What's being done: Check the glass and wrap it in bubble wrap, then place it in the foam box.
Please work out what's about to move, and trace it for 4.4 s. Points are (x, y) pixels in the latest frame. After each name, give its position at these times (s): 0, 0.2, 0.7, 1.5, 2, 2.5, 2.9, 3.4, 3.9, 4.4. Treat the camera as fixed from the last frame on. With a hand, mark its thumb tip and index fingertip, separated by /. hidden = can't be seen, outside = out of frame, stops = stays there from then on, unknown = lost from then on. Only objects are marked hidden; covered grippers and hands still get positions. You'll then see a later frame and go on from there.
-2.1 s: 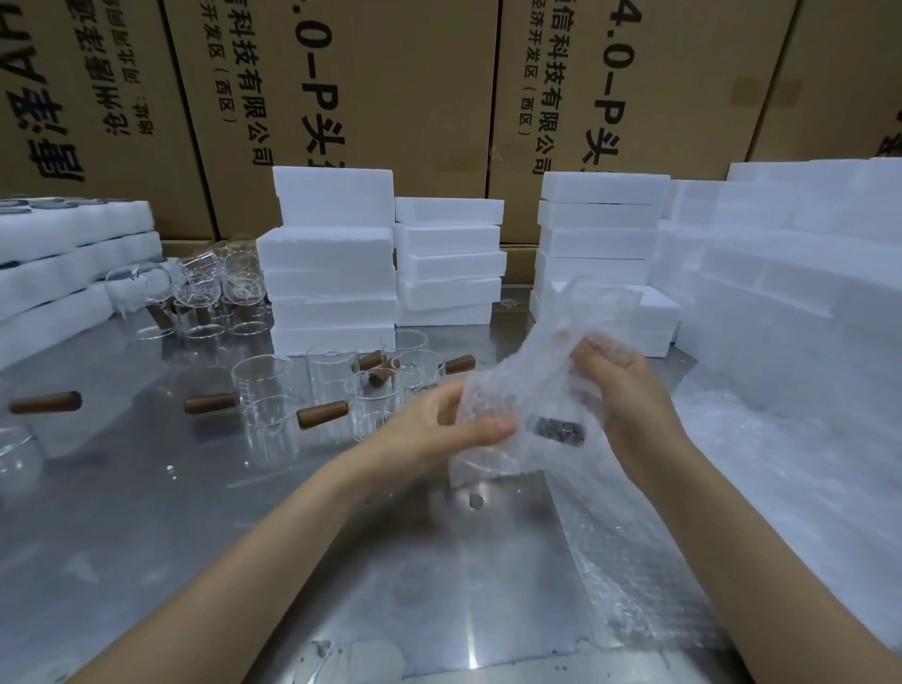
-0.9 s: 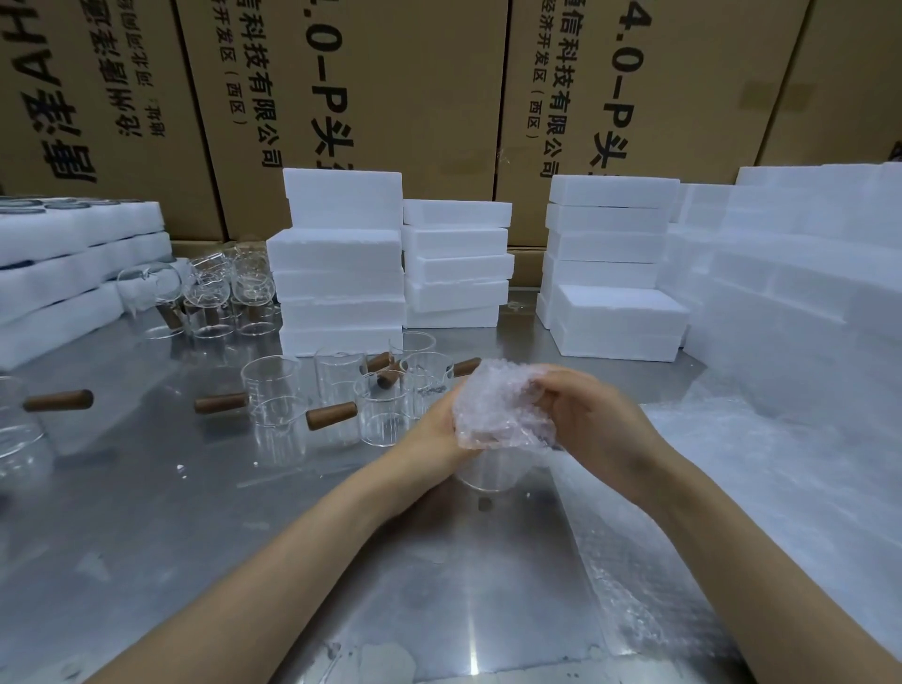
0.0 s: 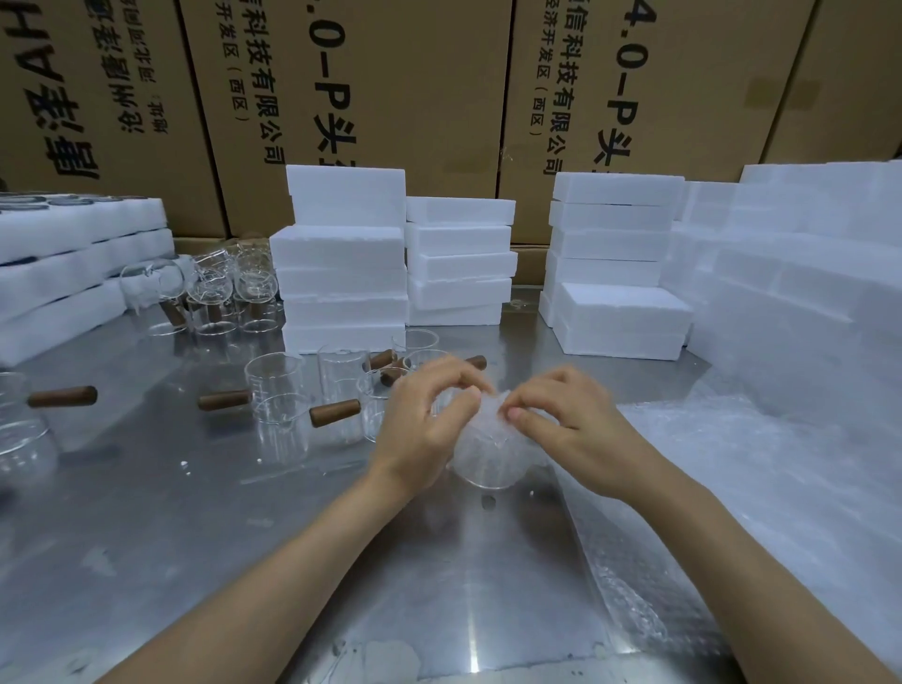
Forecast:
glass cup with wooden handle: (492, 448) (494, 448) (491, 454) (466, 456) (503, 406) stops
bubble wrap bag: (493, 430) (499, 437) (486, 443) (473, 452) (513, 417) (516, 438) stops
white foam box base: (342, 282) (342, 282) (342, 282) (342, 282) (342, 282) (340, 277) (343, 270) (395, 373) (433, 584) (389, 564)
white foam box lid: (338, 247) (338, 247) (338, 247) (338, 247) (338, 247) (340, 244) (342, 232) (403, 296) (436, 480) (429, 472)
left hand: (484, 389)/(496, 395) (487, 404)/(478, 435) (496, 407)/(476, 435) (471, 365)/(453, 410) (298, 250)/(333, 271) (278, 232)/(293, 247) (277, 220)/(301, 245) (257, 348)/(295, 300) (310, 591)/(321, 504) (331, 601)/(358, 365)
right hand: (505, 408)/(493, 426) (516, 390)/(503, 429) (506, 406)/(494, 456) (483, 412)/(465, 401) (500, 382)/(496, 362) (413, 250)/(411, 261) (403, 238)/(389, 249) (513, 360)/(498, 328) (528, 579)/(529, 488) (602, 386)/(596, 335)

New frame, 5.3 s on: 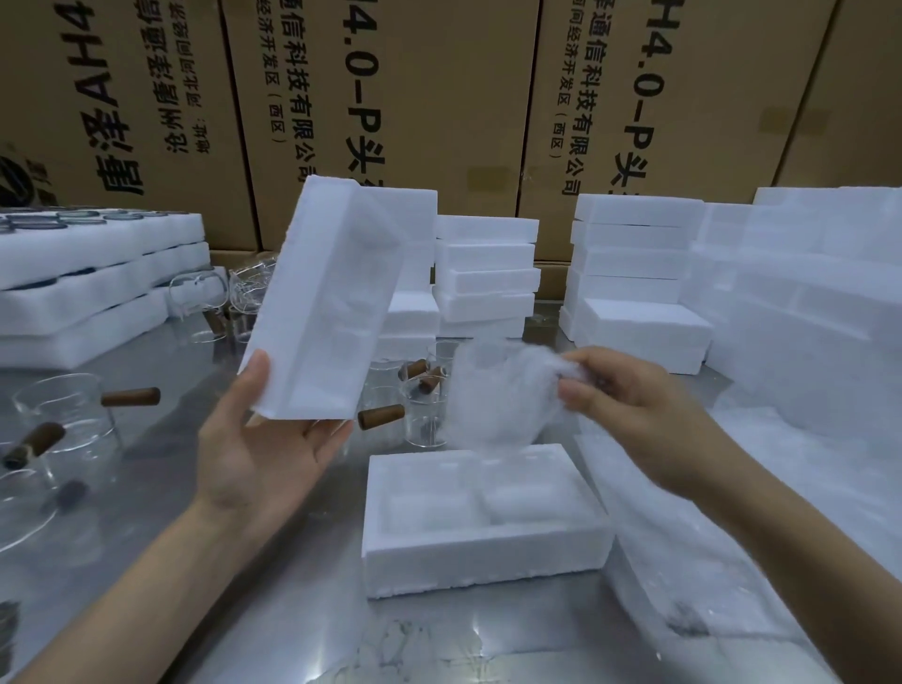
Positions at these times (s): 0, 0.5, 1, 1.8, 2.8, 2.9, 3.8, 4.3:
glass cup with wooden handle: (493, 396) (433, 482) (421, 487) hidden hidden hidden hidden hidden
bubble wrap bag: (502, 391) (439, 476) (427, 483) hidden hidden hidden hidden hidden
white foam box base: (483, 522) (483, 522) (483, 522) (471, 563) (638, 318) (651, 303) stops
white foam box lid: (324, 299) (336, 302) (363, 318) (469, 470) (644, 257) (655, 248) (657, 271) (650, 271)
left hand: (260, 353)/(312, 338) (272, 356)/(320, 339) (301, 371)/(343, 345) (407, 525)/(427, 417) (566, 250)/(565, 270) (592, 243)/(586, 267) (617, 248)/(604, 275) (606, 284)/(595, 301)
right hand: (550, 382)/(540, 388) (480, 456)/(480, 465) (465, 474)/(460, 443) (545, 449)/(551, 408) (682, 254)/(682, 247) (694, 247)/(694, 246) (680, 246)/(669, 246) (661, 248)/(661, 278)

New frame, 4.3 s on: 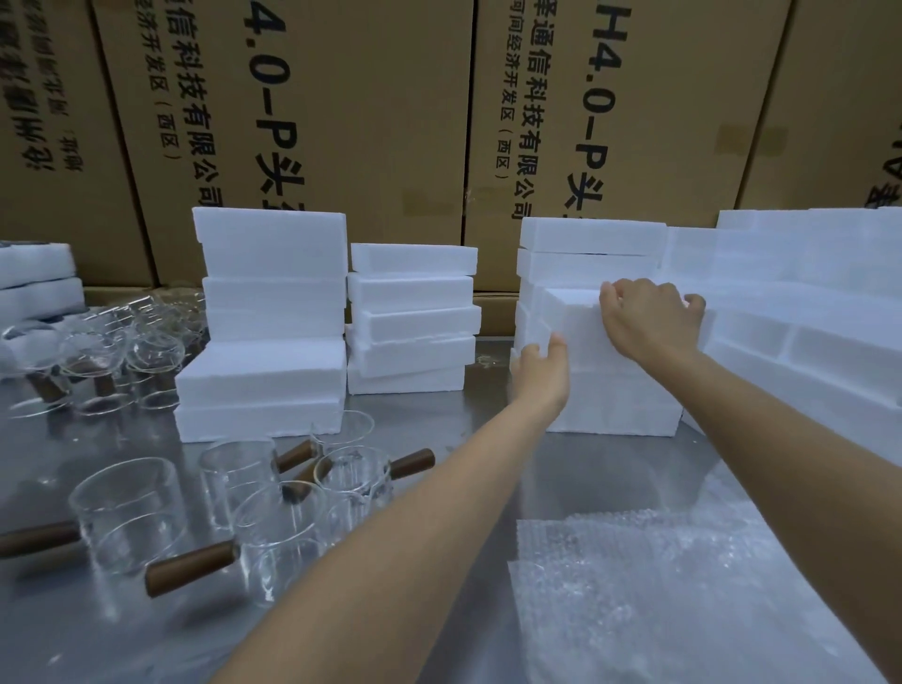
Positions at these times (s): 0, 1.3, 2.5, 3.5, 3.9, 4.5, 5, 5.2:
white foam box lid: (606, 315) (625, 328) stops
glass cup with wooden handle: (352, 491) (416, 440) (430, 514) (368, 539) (408, 540) (431, 525) (401, 537) (382, 554)
left hand: (552, 330)/(544, 348) (408, 548)/(422, 549) (482, 584)/(410, 424) (432, 495)/(394, 477) (393, 471)/(424, 459) (428, 599)/(447, 459) (468, 563)/(418, 486) (440, 503)/(404, 492)
right hand: (619, 282)/(622, 319) (476, 458)/(472, 465) (495, 446)/(507, 541) (454, 468)/(443, 576) (487, 465)/(482, 566) (493, 491)/(491, 561) (479, 486)/(471, 576) (467, 481)/(458, 584)

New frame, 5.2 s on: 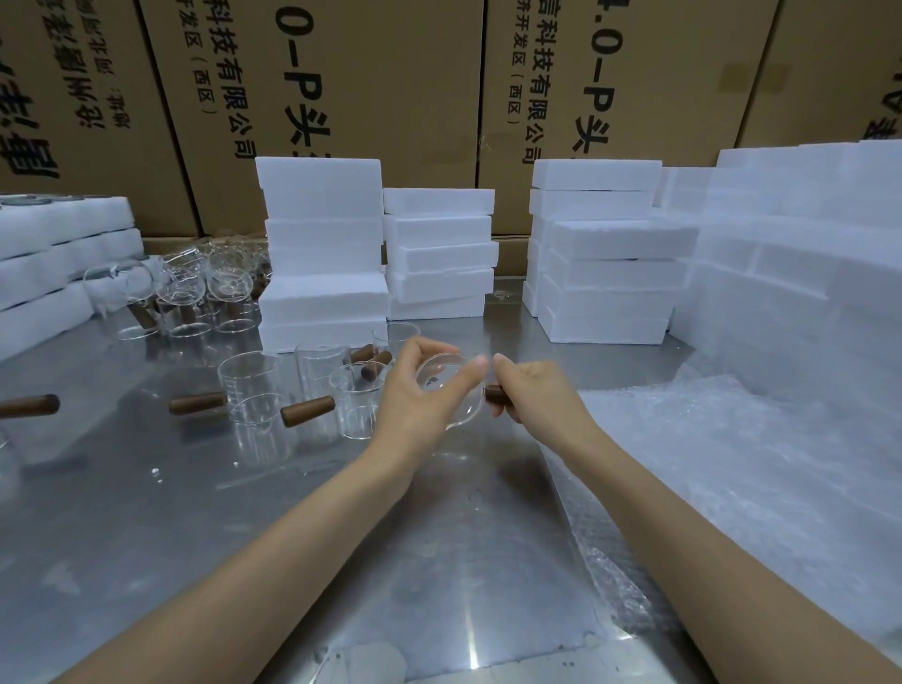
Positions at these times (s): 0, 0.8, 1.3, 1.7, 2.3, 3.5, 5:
glass cup with wooden handle: (450, 389) (462, 377) (473, 370) (460, 385) (497, 354) (476, 375) (453, 361)
left hand: (486, 359)/(460, 356) (482, 351)/(475, 356) (452, 319)/(481, 312) (486, 342)/(466, 339) (500, 378)/(492, 316) (479, 325)/(477, 330) (466, 343)/(459, 322)
right hand: (501, 353)/(499, 414) (496, 336)/(487, 395) (506, 351)/(509, 415) (503, 354)/(499, 423) (510, 370)/(522, 404) (523, 333)/(519, 400) (491, 376)/(533, 395)

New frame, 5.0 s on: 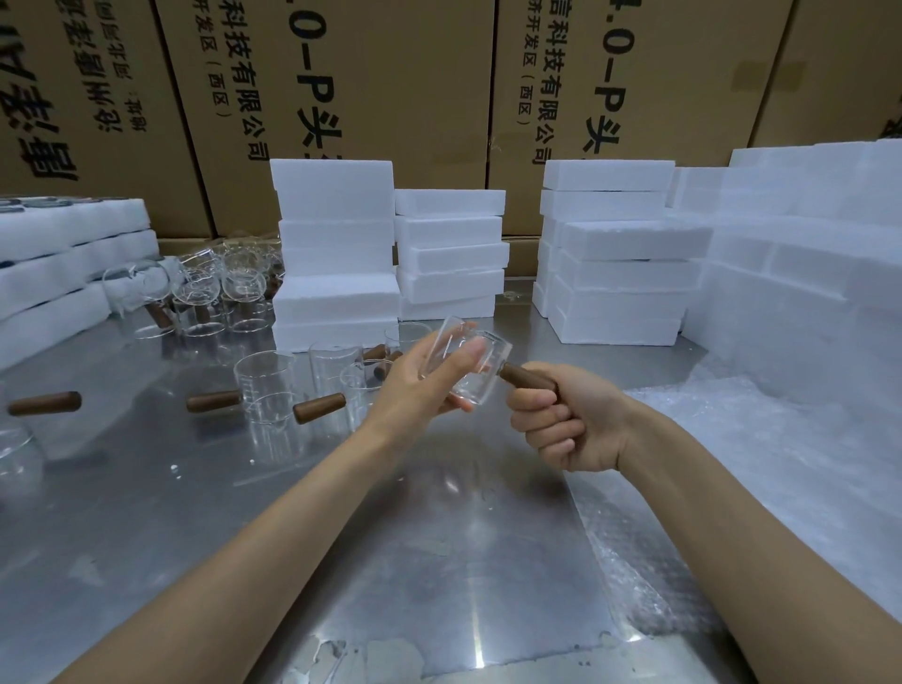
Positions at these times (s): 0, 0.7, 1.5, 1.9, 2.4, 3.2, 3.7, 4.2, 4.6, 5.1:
glass cup with wooden handle: (467, 361) (467, 347) (473, 351) (496, 326) (513, 339) (481, 336) (484, 333) (484, 362) (487, 390) (488, 400)
left hand: (480, 343)/(472, 323) (485, 335)/(452, 304) (480, 377)/(461, 290) (499, 368)/(458, 299) (503, 366)/(443, 276) (493, 364)/(465, 301) (478, 333)/(490, 326) (498, 373)/(467, 334) (497, 407)/(468, 360) (505, 402)/(467, 352)
right hand: (504, 376)/(547, 396) (523, 324)/(505, 342) (471, 356)/(500, 325) (514, 325)/(487, 332) (495, 334)/(506, 341) (474, 349)/(502, 326) (499, 338)/(483, 342) (548, 318)/(542, 339) (542, 356)/(543, 374) (555, 355)/(556, 369)

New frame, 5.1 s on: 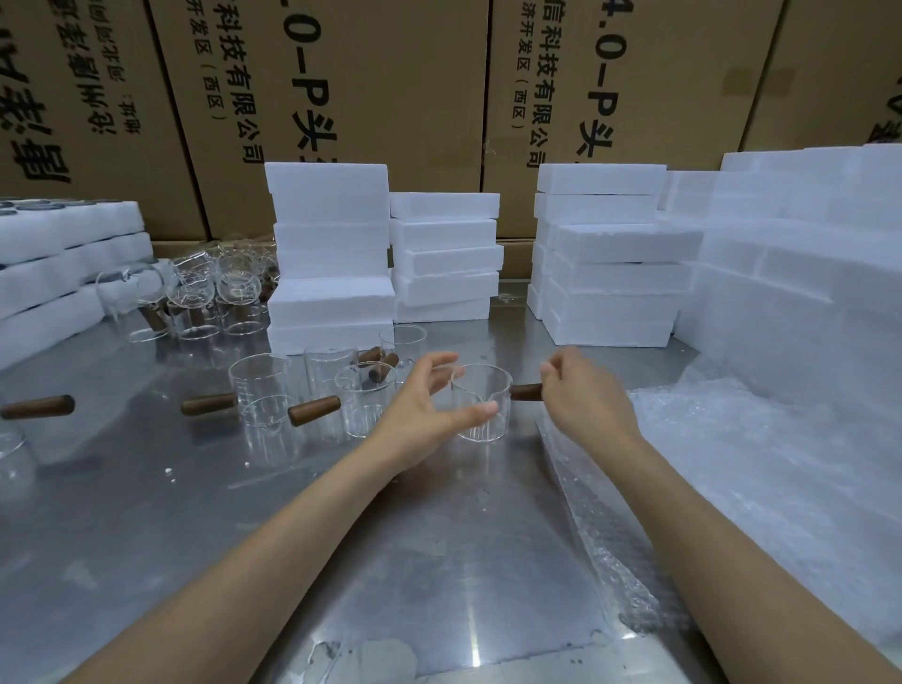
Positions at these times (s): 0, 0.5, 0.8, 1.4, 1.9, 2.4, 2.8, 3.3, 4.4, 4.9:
glass cup with wooden handle: (481, 402) (486, 407) (486, 407) (486, 407) (486, 407) (486, 407) (486, 407) (486, 407) (467, 402) (456, 430)
bubble wrap bag: hidden (650, 490) (646, 486) (662, 384) (525, 317) (469, 274) (510, 294) (503, 353) (490, 348) (472, 338)
left hand: (498, 404)/(462, 354) (486, 357)/(465, 331) (489, 362)/(473, 333) (494, 361)/(483, 334) (518, 366)/(502, 330) (448, 328)/(451, 312) (447, 311)/(384, 290) (488, 375)/(484, 346) (408, 323)/(397, 339) (425, 338)/(398, 276)
right hand: (549, 357)/(550, 371) (586, 414)/(634, 413) (617, 453)/(634, 434) (724, 218)/(724, 260) (651, 240)/(630, 255) (522, 316)/(560, 313) (530, 315)/(556, 354) (553, 307)/(521, 369) (503, 383)/(499, 402) (486, 394)/(487, 427)

